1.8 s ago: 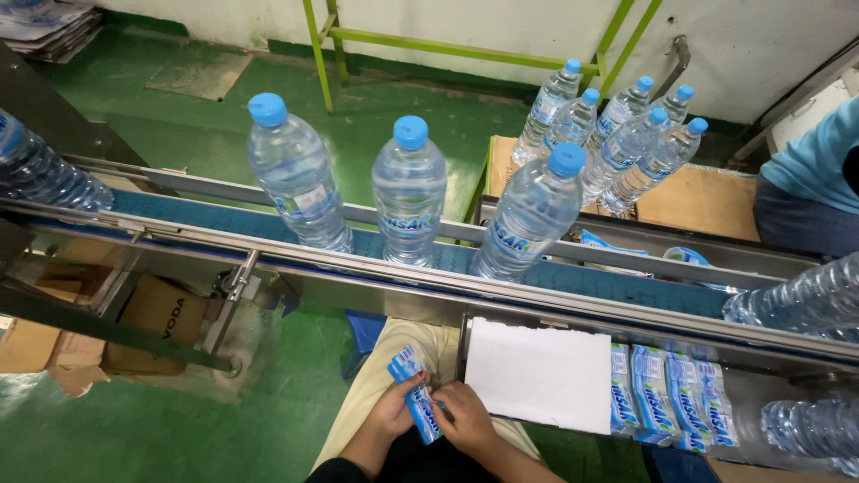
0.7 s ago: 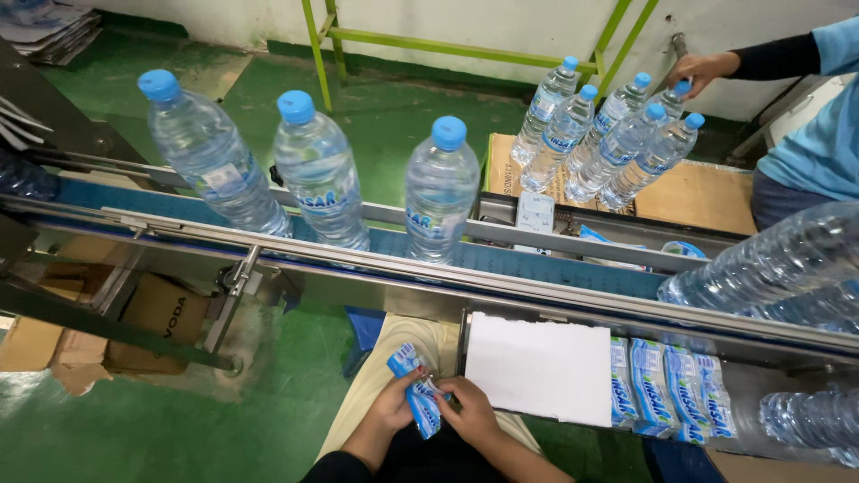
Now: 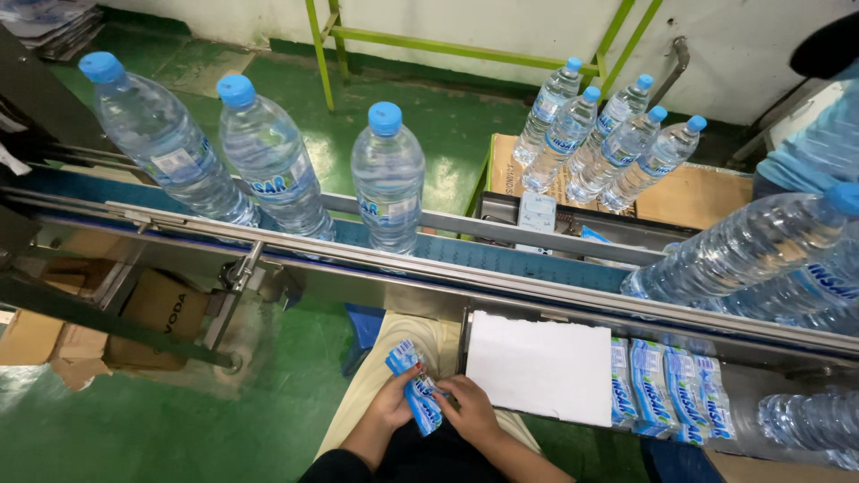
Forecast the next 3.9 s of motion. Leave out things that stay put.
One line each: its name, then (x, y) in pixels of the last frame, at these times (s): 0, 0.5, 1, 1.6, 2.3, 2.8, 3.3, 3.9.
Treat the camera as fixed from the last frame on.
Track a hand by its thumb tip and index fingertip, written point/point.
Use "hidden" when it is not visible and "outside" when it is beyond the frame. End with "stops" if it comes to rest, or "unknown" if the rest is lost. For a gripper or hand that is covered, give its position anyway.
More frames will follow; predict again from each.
blue bottle label sleeve: hidden (458, 358) (798, 198) (621, 209) (531, 225) outside stops
right hand: (435, 395)/(435, 387) (481, 361)/(479, 358) (788, 200)/(784, 204) (647, 203)/(714, 164) (535, 220)/(643, 179) (518, 256)/(573, 210) (649, 394)/(673, 402) (679, 390)/(711, 400)

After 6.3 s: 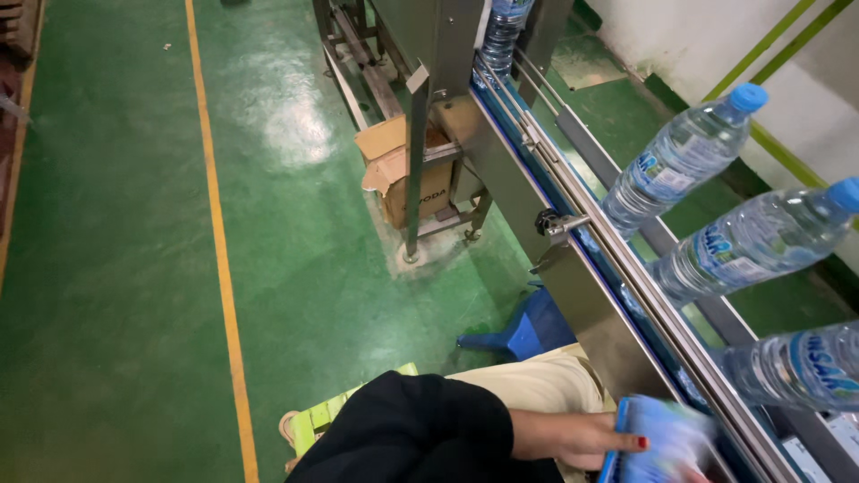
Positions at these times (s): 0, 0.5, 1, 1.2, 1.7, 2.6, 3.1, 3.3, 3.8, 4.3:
stack of blue bottle labels: (655, 443) (611, 446) (604, 457) (601, 455) outside (617, 457) (590, 439) (587, 434) (569, 432) (537, 433)
left hand: (640, 442)/(660, 440) (633, 429)/(631, 424) (621, 433)/(639, 424) (612, 433)/(636, 413) outside (634, 431)/(651, 425) (594, 408)/(615, 421) (586, 419)/(596, 405) (572, 417)/(579, 405) (563, 429)/(560, 434)

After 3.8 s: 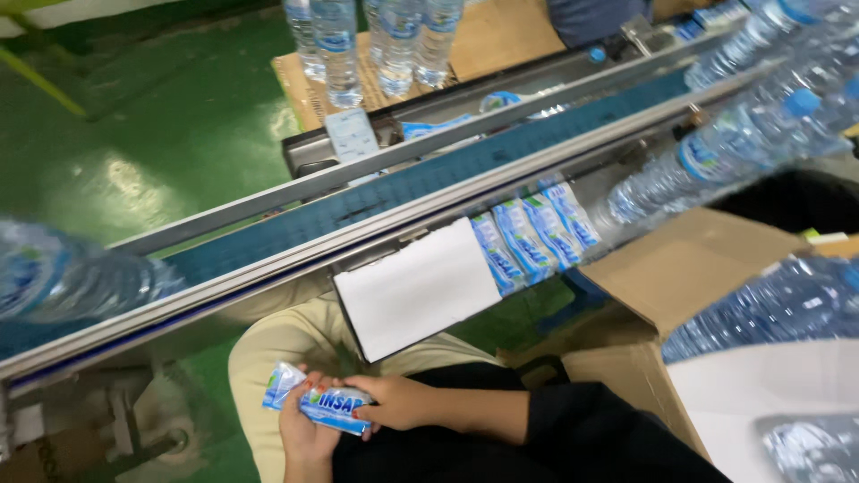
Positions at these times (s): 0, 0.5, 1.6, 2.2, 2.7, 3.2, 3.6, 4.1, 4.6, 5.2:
stack of blue bottle labels: (319, 400) (337, 398) (339, 402) (339, 402) (340, 398) stops
left hand: (310, 385)/(301, 370) (334, 369)/(339, 371) (341, 370)/(348, 374) (340, 371)/(348, 374) (349, 384)/(344, 366) (347, 374)/(350, 365) (351, 374)/(354, 366) (351, 370)/(348, 367) (346, 379)/(343, 364) (347, 379)/(345, 371)
right hand: (356, 412)/(341, 380) (369, 396)/(354, 391) (367, 396)/(353, 393) (367, 396)/(353, 395) (371, 392)/(357, 384) (358, 410)/(368, 399) (362, 403)/(369, 393) (361, 401)/(372, 396) (369, 395)/(359, 384) (366, 382)/(363, 374)

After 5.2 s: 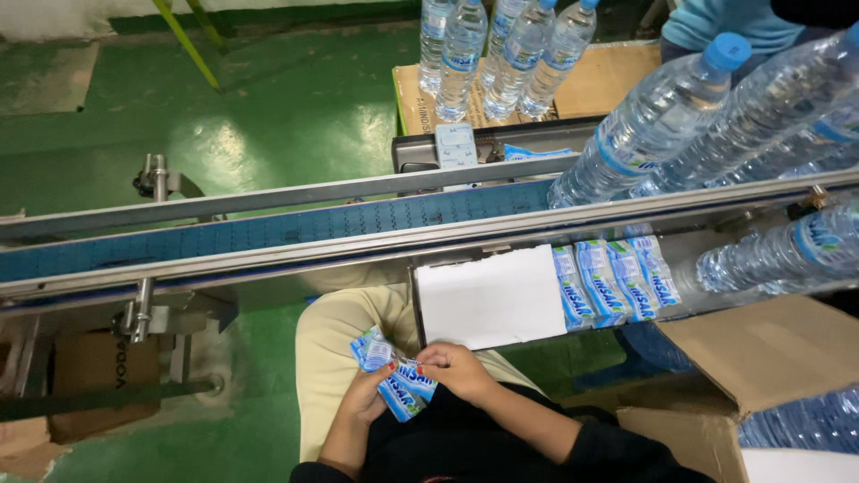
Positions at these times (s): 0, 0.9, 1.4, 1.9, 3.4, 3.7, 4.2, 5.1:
stack of blue bottle labels: (389, 376) (387, 378) (387, 378) (386, 374) (389, 375) (389, 375) (389, 377) (387, 357)
blue bottle label sleeve: (413, 377) (525, 204) (100, 246) stops
blue bottle label sleeve: hidden (412, 373) (412, 376) hidden (441, 128) (386, 174) (326, 191) (278, 200)
left hand: (396, 364)/(395, 356) (393, 362)/(392, 354) (394, 363)/(394, 354) (385, 363)/(392, 350) (388, 362)/(394, 348) (389, 361)/(395, 349) (389, 364)/(393, 349) (397, 333)/(392, 328)
right hand: (417, 370)/(416, 362) (549, 168)/(642, 134) (512, 238)/(550, 217) (409, 395)/(411, 352) (499, 119)/(546, 49) (442, 158)/(517, 58) (397, 155)/(478, 72) (413, 349)/(413, 341)

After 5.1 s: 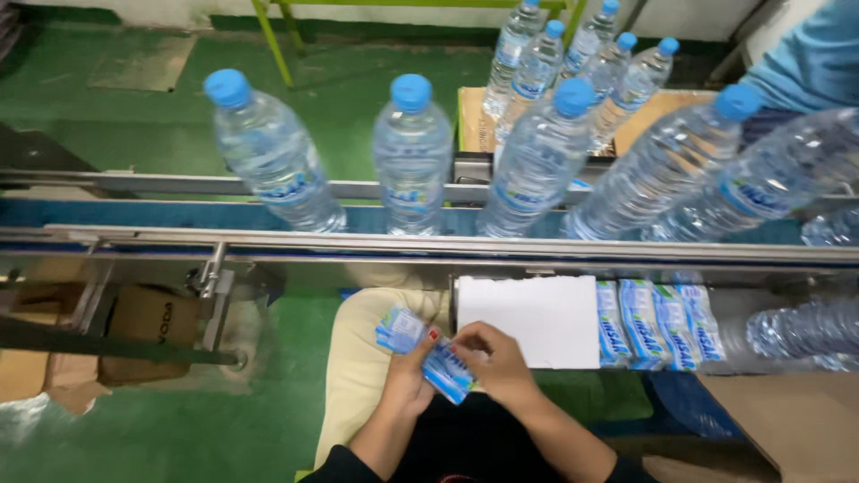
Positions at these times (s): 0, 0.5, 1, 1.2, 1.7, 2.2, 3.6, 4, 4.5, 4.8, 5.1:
stack of blue bottle labels: (424, 356) (421, 359) (400, 364) (400, 362) (403, 365) (420, 361) (410, 367) (412, 367) (414, 367) stops
blue bottle label sleeve: hidden (837, 70) (600, 154) (593, 164) (531, 185) (365, 169) (365, 169) (365, 169) (365, 169) (365, 169) hidden
blue bottle label sleeve: hidden hidden hidden hidden hidden hidden (749, 157) (707, 173) (667, 171) stops
left hand: (435, 335)/(430, 329) (422, 339)/(420, 328) (400, 344)/(401, 332) (401, 345)/(400, 335) (413, 356)/(405, 337) (426, 349)/(426, 348) (409, 346)/(411, 338) (411, 347)/(412, 337) (425, 354)/(420, 340) (424, 352)/(418, 336) (424, 350)/(429, 342)
right hand: (452, 351)/(452, 344) (804, 100)/(804, 100) (560, 148)/(617, 91) (542, 159)/(626, 97) (492, 197)/(567, 128) (442, 376)/(449, 358) (694, 156)/outside (643, 185)/(781, 143) (460, 370)/(480, 340) (450, 376)/(452, 361) (477, 351)/(481, 348)

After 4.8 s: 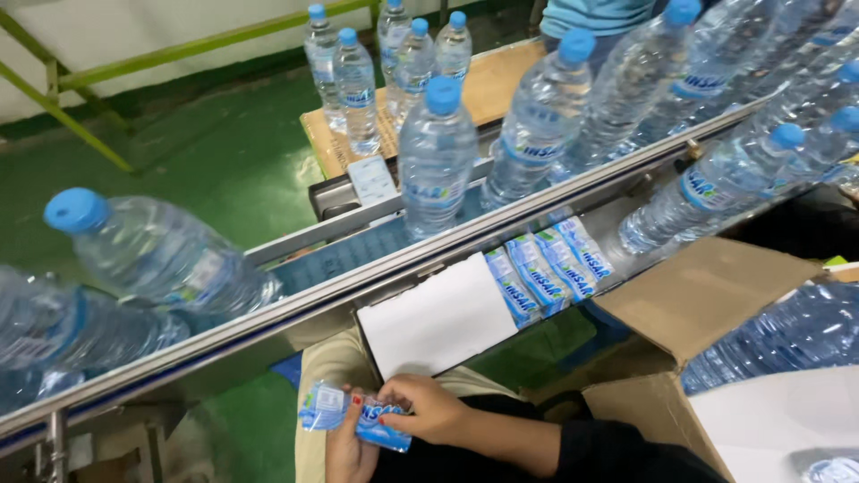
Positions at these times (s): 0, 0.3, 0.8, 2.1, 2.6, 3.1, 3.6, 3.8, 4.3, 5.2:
blue bottle label sleeve: hidden (390, 385) (688, 65) (436, 189) (352, 228) stops
blue bottle label sleeve: hidden hidden hidden hidden hidden (578, 158) (608, 59) (580, 80) (527, 145) (476, 167)
left hand: (359, 400)/(348, 386) (359, 397)/(363, 386) (351, 395)/(351, 383) (364, 400)/(355, 384) (371, 394)/(361, 386) (361, 393)/(356, 385) (358, 393)/(354, 384) (358, 393)/(356, 383) (369, 400)/(359, 381) (372, 392)/(366, 385)
right hand: (384, 419)/(380, 403) (400, 380)/(403, 375) (710, 57)/(697, 69) (476, 163)/(548, 103) (390, 424)/(395, 382) (623, 153)/(614, 160) (613, 53)/(683, 21) (573, 78)/(659, 18) (526, 144)/(622, 111) (465, 169)/(538, 128)

